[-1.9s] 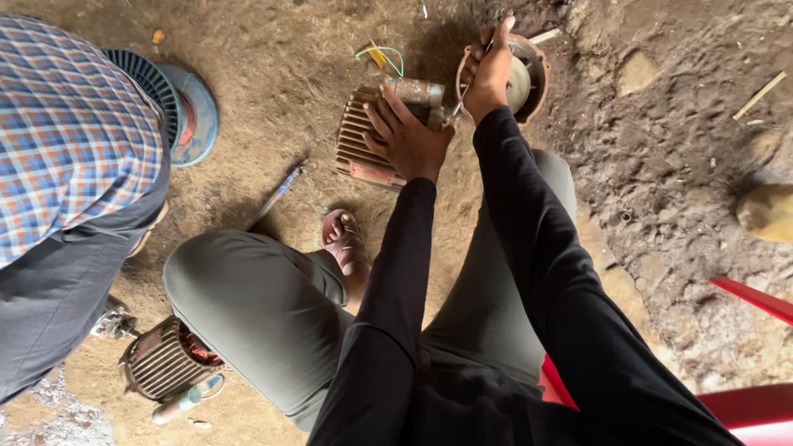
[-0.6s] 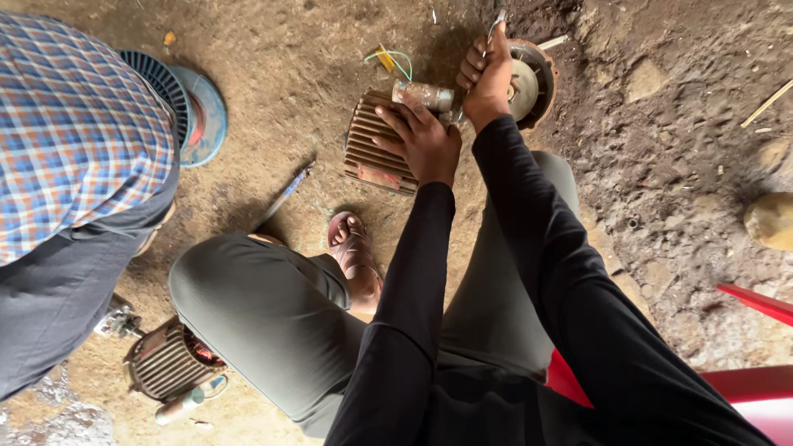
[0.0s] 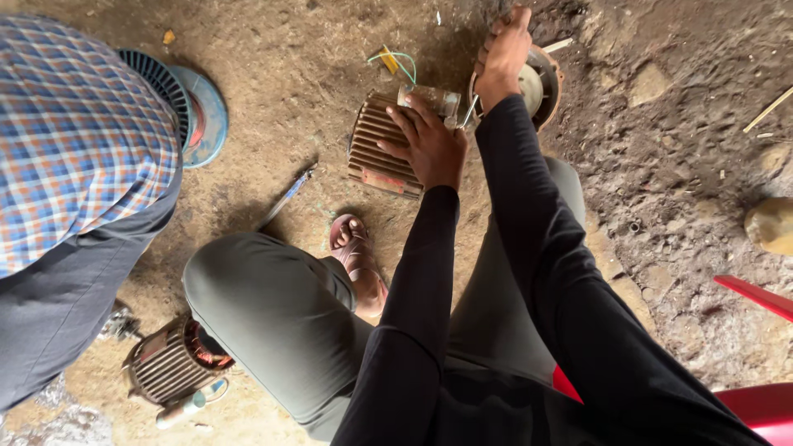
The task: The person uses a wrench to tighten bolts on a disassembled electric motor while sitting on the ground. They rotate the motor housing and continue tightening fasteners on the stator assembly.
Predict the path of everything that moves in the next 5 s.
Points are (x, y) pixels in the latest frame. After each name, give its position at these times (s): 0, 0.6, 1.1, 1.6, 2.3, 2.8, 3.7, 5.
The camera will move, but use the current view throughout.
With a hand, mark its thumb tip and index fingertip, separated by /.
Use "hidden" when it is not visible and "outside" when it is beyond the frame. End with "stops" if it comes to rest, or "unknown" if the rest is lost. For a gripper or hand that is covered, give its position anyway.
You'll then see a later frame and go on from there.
silver metal wrench: (487, 74) (462, 162) (501, 121) (504, 96) (482, 85) (475, 106) (499, 84) (483, 115)
left hand: (458, 129)/(409, 98) (470, 149)/(418, 114) (468, 143)/(414, 114) (466, 139)/(413, 104) (465, 134)/(412, 106) (461, 140)/(412, 107) (466, 137)/(416, 101) (458, 137)/(416, 97)
right hand: (526, 13)/(505, 40) (446, 172)/(448, 179) (541, 83)/(503, 93) (570, 17)/(544, 62) (486, 76)/(469, 76) (490, 92)/(477, 91) (526, 54)/(499, 81) (491, 105)/(467, 104)

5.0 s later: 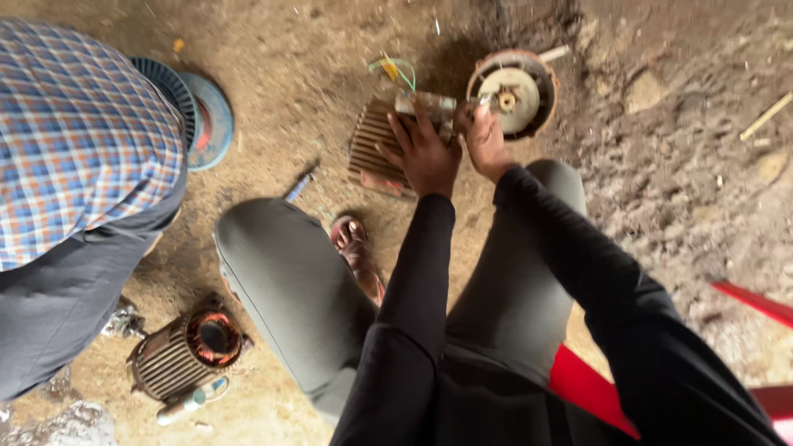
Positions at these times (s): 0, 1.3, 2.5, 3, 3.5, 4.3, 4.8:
silver metal wrench: (478, 111) (482, 100) (480, 116) (475, 78) (494, 83) (479, 89) (484, 81)
right hand: (485, 101)/(464, 102) (499, 79)/(473, 94) (510, 82)/(479, 111) (490, 47)/(477, 77) (511, 63)/(487, 95) (495, 70)/(479, 94) (501, 64)/(482, 87)

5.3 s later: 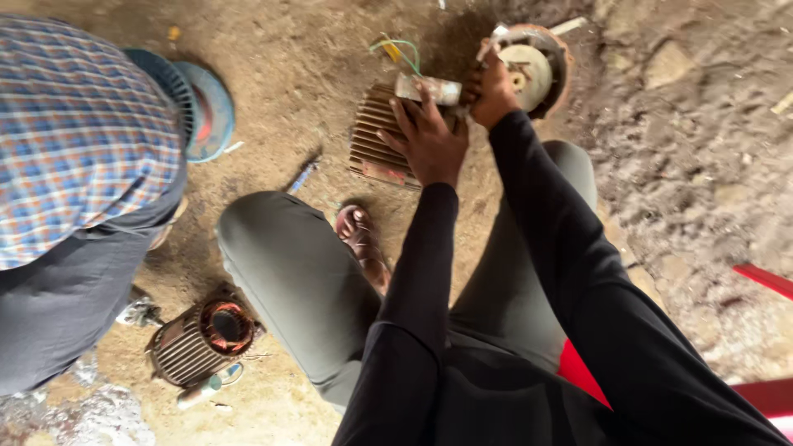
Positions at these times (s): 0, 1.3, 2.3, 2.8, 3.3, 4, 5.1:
silver metal wrench: (481, 67) (480, 63) (469, 68) (466, 81) (467, 69) (458, 86) (462, 58)
rusty finned motor housing with capacitor and green and yellow wires: (400, 135) (398, 132) (397, 133) (397, 131) (389, 122) (390, 129) (382, 125)
left hand: (461, 109)/(420, 81) (458, 111)/(417, 83) (464, 111)/(415, 82) (462, 115)/(416, 81) (434, 106)/(418, 90) (448, 115)/(411, 84) (435, 103)/(402, 75)
right hand: (501, 36)/(481, 66) (492, 43)/(478, 63) (473, 48)/(470, 66) (466, 41)/(458, 57) (473, 56)/(473, 57) (438, 97)/(429, 76) (460, 27)/(447, 51)

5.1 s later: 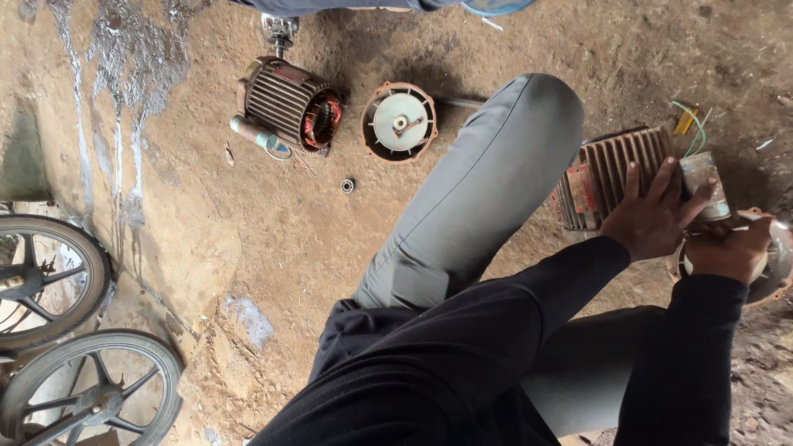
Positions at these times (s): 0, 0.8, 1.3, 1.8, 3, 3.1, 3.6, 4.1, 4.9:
silver metal wrench: (734, 230) (717, 239) (716, 213) (710, 223) (756, 265) (742, 263) (699, 253) (709, 262) (709, 246)
rusty finned motor housing with capacitor and green and yellow wires: (632, 183) (625, 171) (627, 167) (622, 176) (645, 197) (640, 198) (635, 201) (638, 204) (637, 209)
left hand: (689, 229)/(709, 185) (677, 230)/(701, 183) (684, 226)/(704, 173) (677, 213)/(703, 179) (704, 267)/(717, 200) (701, 261)/(717, 200) (684, 253)/(712, 203) stops
right hand: (772, 215)/(735, 213) (774, 227)/(740, 216) (740, 207)/(704, 184) (759, 216)/(732, 226) (782, 262)/(741, 267) (771, 258)/(736, 261) (722, 241)/(699, 243) (734, 255)/(716, 255) (675, 247)/(700, 231)

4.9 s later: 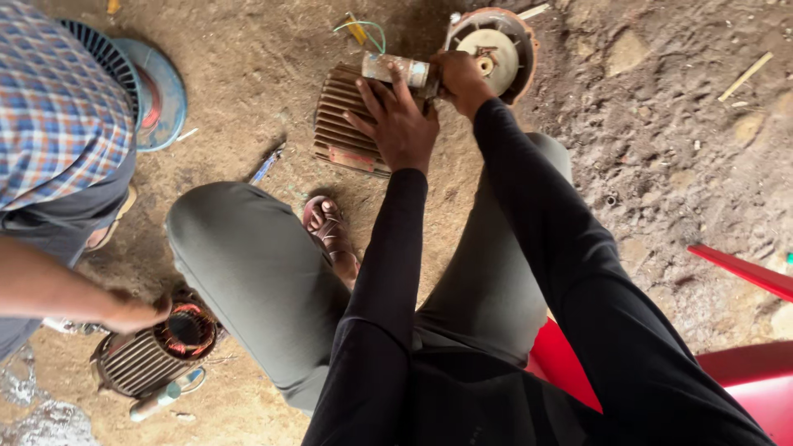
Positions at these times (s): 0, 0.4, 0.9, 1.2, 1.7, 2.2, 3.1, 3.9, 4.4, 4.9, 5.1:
silver metal wrench: (444, 59) (432, 70) (455, 48) (450, 48) (437, 75) (444, 53) (449, 63) (457, 49) (443, 79) (448, 90) (448, 87)
left hand: (430, 98)/(389, 64) (436, 96)/(388, 61) (433, 95)/(389, 61) (430, 94)/(387, 62) (437, 95)/(391, 64) (429, 91)/(389, 59) (431, 92)/(390, 59) (456, 106)/(395, 65) (342, 86)/(317, 80) (341, 75)/(322, 76) (340, 75)/(322, 77)
right hand: (435, 85)/(428, 60) (429, 71)/(433, 72) (448, 41)/(440, 54) (443, 49)/(438, 59) (435, 73)/(448, 95) (450, 28)/(442, 53) (446, 48)/(438, 60) (453, 60)/(452, 55) (431, 98)/(431, 101) (429, 95)/(429, 103) (425, 94)/(427, 98)

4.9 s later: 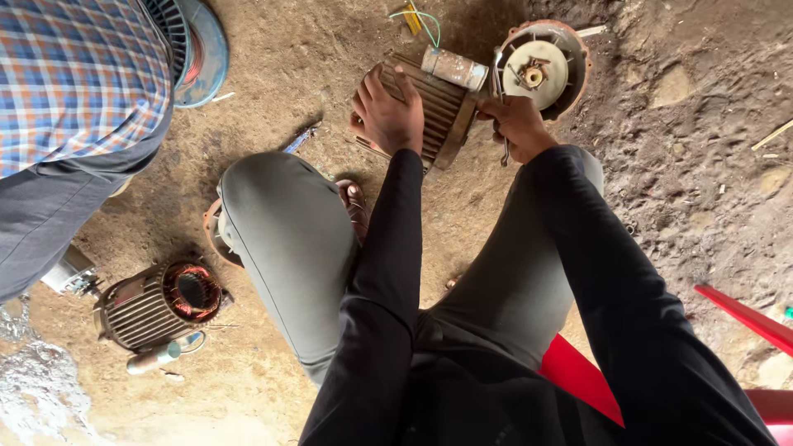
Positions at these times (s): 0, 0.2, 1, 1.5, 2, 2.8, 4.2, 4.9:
silver metal wrench: (501, 104) (502, 101) (506, 66) (515, 63) (497, 94) (531, 71) (544, 68) (512, 63)
right hand: (481, 106)/(479, 114) (477, 104)/(478, 109) (543, 35)/(497, 54) (546, 39)/(515, 77) (488, 104)/(487, 118) (516, 50)/(511, 61) (565, 66)/(531, 84) (567, 29)/(515, 57)

